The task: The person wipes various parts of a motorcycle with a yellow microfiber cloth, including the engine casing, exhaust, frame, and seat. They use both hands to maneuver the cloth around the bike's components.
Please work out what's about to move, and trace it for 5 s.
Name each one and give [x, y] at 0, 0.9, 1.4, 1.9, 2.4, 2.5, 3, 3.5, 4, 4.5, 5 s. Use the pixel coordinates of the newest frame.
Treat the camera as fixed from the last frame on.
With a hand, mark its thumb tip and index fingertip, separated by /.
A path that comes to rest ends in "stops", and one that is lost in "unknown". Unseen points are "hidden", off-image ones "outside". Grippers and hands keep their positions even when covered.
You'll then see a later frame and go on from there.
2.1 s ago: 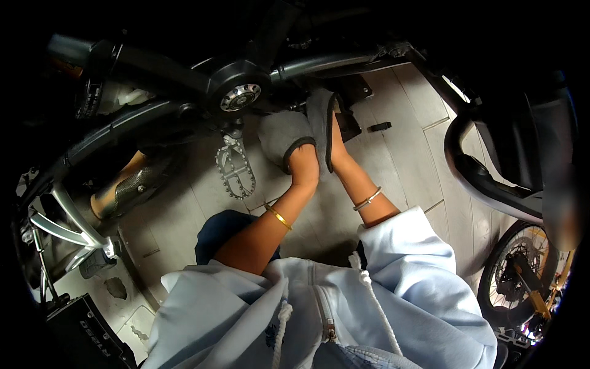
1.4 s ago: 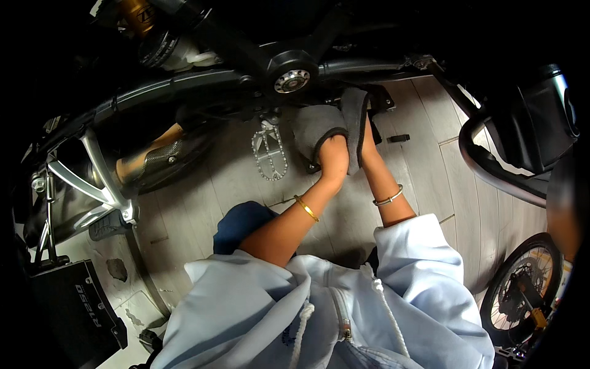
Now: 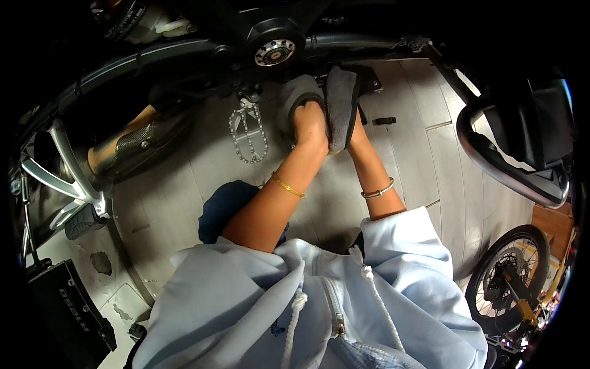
yellow and grey microfiber cloth: [323, 100] [331, 106] [329, 107] [323, 106] [325, 107] [327, 113] [329, 125] [346, 176] [349, 179] [345, 175] [348, 166]
small black webbing strap: [384, 121] [384, 121] [384, 121] [384, 121] [384, 121] [384, 121] [384, 121] [384, 121] [384, 121] [381, 130] [378, 134]
left hand: [311, 98]/[317, 93] [309, 89]/[312, 88] [311, 108]/[322, 102] [312, 112]/[321, 106] [309, 94]/[321, 93] [310, 101]/[321, 96] [348, 133]/[348, 127] [354, 187]/[344, 174] [356, 189]/[345, 175] [353, 186]/[341, 171] [357, 178]/[343, 165]
right hand: [325, 97]/[322, 90] [336, 81]/[322, 78] [320, 113]/[317, 98] [314, 108]/[315, 102] [318, 102]/[323, 107] [321, 113]/[327, 115] [353, 150]/[341, 127] [387, 137]/[383, 116] [385, 132]/[382, 118] [384, 133]/[387, 130] [392, 143]/[379, 133]

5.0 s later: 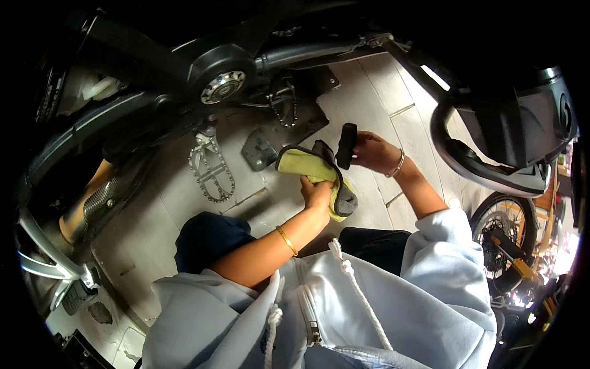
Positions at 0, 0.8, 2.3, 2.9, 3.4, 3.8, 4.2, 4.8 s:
yellow and grey microfiber cloth: [318, 172] [326, 132] [327, 153] [332, 127] [356, 63] [311, 61] [361, 47] outside
small black webbing strap: [347, 146] [379, 189] [362, 169] [359, 163] [329, 82] [274, 116] [397, 111] hidden
left hand: [329, 183]/[312, 171] [316, 136]/[333, 138] [338, 168]/[329, 148] [342, 159]/[339, 145] [333, 125]/[302, 84] [320, 155]/[277, 114] [348, 191]/[303, 142] [330, 161]/[291, 120]
right hand: [361, 145]/[345, 137] [360, 181]/[334, 161] [353, 157]/[350, 155] [351, 141]/[337, 134] [314, 62]/[323, 64] [259, 107]/[265, 89] [296, 115]/[291, 58] outside

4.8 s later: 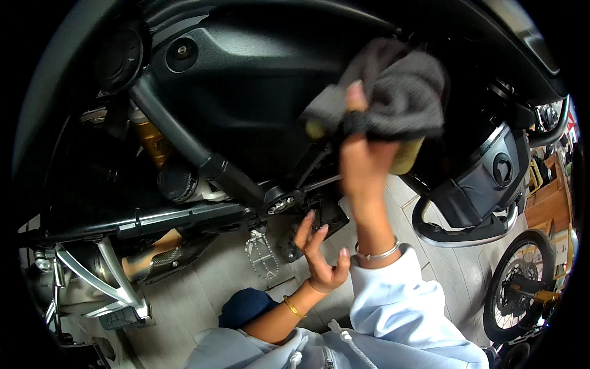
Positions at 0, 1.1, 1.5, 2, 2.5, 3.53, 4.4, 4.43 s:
yellow and grey microfiber cloth: [387, 97] [340, 131] [404, 74] [287, 35] [423, 71] [259, 52] [296, 189] [295, 191]
left hand: [345, 249]/[320, 225] [323, 230]/[287, 214] [384, 125]/[397, 65] [173, 63]/[167, 12] [394, 85]/[389, 52] [239, 117]/[184, 63] [300, 245]/[257, 215] [299, 246]/[255, 218]
right hand: [343, 104]/[358, 95] [299, 173]/[300, 128] [323, 109]/[351, 50] [156, 81]/[170, 14] [371, 73]/[369, 40] [178, 107]/[186, 35] [253, 240]/[250, 211] [252, 241]/[247, 213]

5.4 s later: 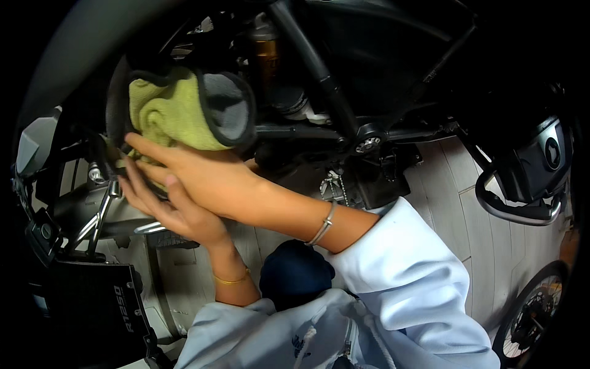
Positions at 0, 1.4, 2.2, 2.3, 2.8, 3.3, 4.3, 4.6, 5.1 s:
yellow and grey microfiber cloth: [180, 111] [244, 64] [245, 84] [246, 70] [146, 91] [140, 148] [161, 210] [127, 197] [156, 216]
left hand: [170, 172]/[130, 156] [221, 84]/[200, 55] [271, 130]/[212, 96] [282, 131]/[209, 86] [144, 122]/[117, 115] [144, 189]/[118, 173] [175, 259]/[147, 243] [136, 238]/[117, 219] [170, 273]/[146, 242]
right hand: [166, 189]/[141, 163] [217, 122]/[205, 81] [244, 151]/[222, 118] [244, 145]/[220, 112] [142, 141]/[125, 117] [151, 197]/[132, 178] [186, 253]/[163, 248] [144, 235]/[126, 222] [176, 262]/[160, 247]

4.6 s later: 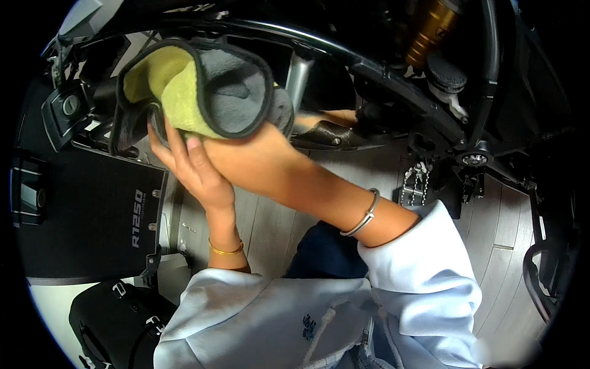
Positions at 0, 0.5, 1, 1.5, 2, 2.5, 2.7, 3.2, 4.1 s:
yellow and grey microfiber cloth: [198, 92] [225, 127] [283, 174] [357, 138] [318, 135] [364, 156] [373, 155] [341, 148] [233, 101]
left hand: [191, 143]/[173, 114] [217, 198]/[200, 152] [308, 222]/[297, 201] [351, 181]/[336, 156] [313, 166]/[300, 154] [366, 193]/[363, 172] [374, 192]/[370, 169] [353, 190]/[314, 157] [194, 141]/[186, 122]
right hand: [202, 144]/[186, 120] [227, 187]/[216, 163] [298, 223]/[296, 203] [339, 183]/[336, 170] [310, 173]/[307, 166] [353, 183]/[354, 163] [355, 186]/[357, 165] [328, 193]/[326, 160] [215, 163]/[205, 147]

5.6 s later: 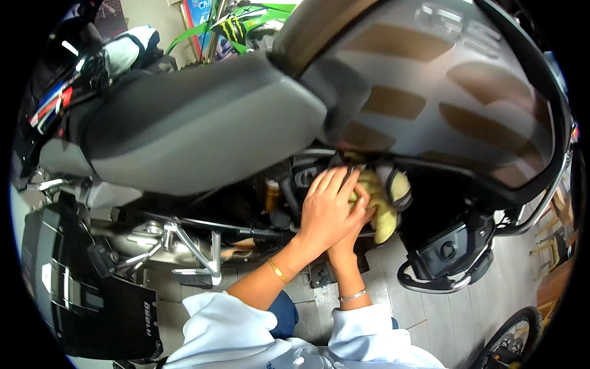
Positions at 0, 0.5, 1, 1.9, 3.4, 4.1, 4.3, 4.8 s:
yellow and grey microfiber cloth: [380, 192] [379, 207] [339, 296] hidden [534, 52] [546, 67] hidden [550, 86]
left hand: [362, 199]/[355, 171] [359, 203]/[353, 182] [327, 273]/[324, 262] unknown
right hand: [324, 204]/[337, 186] [326, 214]/[344, 195] [325, 302]/[325, 281] unknown

